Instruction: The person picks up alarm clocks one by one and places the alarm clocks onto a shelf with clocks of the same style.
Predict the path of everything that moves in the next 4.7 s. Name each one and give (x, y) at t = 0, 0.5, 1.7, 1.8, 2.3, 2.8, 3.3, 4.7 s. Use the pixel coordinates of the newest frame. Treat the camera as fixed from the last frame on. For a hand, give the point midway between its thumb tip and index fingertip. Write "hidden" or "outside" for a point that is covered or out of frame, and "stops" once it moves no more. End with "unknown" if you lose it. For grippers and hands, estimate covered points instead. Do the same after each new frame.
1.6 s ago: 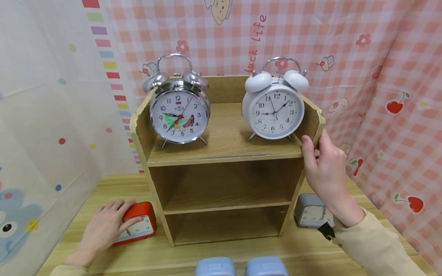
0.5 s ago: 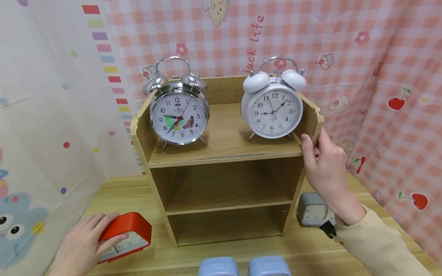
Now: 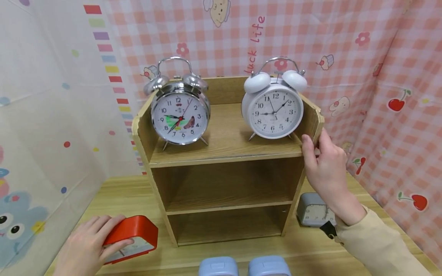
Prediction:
red rectangular alarm clock: (127, 239) (140, 241) (193, 226) (195, 224) (202, 211) (203, 200) (203, 193) (202, 188)
left hand: (132, 227) (146, 229) (205, 217) (207, 214) (214, 202) (215, 192) (217, 187) (223, 173)

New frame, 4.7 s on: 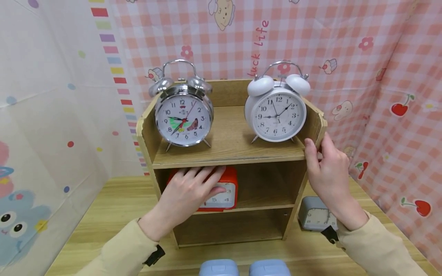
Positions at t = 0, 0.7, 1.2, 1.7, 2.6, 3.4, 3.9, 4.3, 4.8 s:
red rectangular alarm clock: (204, 189) (203, 189) (202, 189) (197, 188) stops
left hand: (225, 174) (220, 188) (218, 190) (213, 187) (211, 187) (210, 186) (210, 186) (208, 194) (175, 192)

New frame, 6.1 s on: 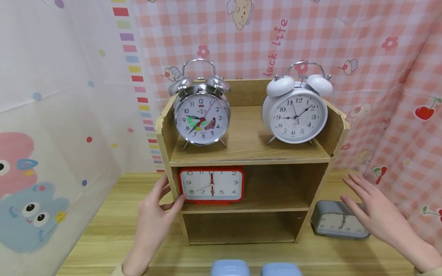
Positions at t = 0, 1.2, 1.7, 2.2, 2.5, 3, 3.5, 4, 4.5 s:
gray rectangular alarm clock: (341, 219) (340, 219) (341, 221) (342, 222) (343, 225) (348, 224) (349, 224) (339, 229) (317, 222)
right hand: (335, 185) (329, 206) (330, 208) (330, 207) (331, 211) (340, 214) (345, 219) (335, 226) (313, 220)

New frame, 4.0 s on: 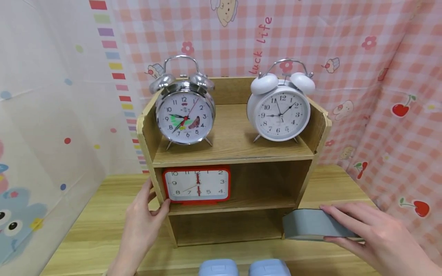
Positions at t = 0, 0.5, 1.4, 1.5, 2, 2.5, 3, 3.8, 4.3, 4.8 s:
gray rectangular alarm clock: (320, 225) (299, 220) (271, 201) (271, 199) (267, 191) (265, 188) (267, 187) (266, 184) stops
right hand: (318, 221) (297, 217) (268, 197) (266, 195) (259, 186) (254, 183) (255, 180) (258, 180) (258, 178) (257, 176)

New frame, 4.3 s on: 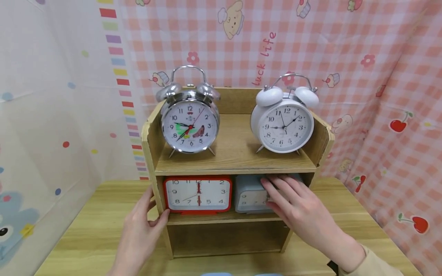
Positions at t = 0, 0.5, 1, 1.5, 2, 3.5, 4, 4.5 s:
right hand: (261, 189) (259, 186) (258, 183) (259, 184) (260, 184) (268, 243) (265, 260) (264, 273)

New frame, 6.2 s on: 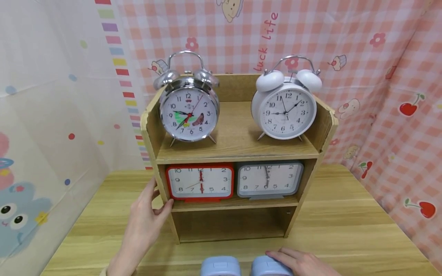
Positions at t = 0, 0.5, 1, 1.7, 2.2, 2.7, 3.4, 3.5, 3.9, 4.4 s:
small light blue alarm clock: (272, 269) (272, 268) (272, 265) (260, 245) (242, 241) (225, 234) (213, 229) (212, 228) (209, 227) (208, 225)
right hand: (267, 264) (267, 263) (268, 262) (255, 238) (238, 233) (223, 229) (211, 223) (210, 223) (207, 221) (207, 220)

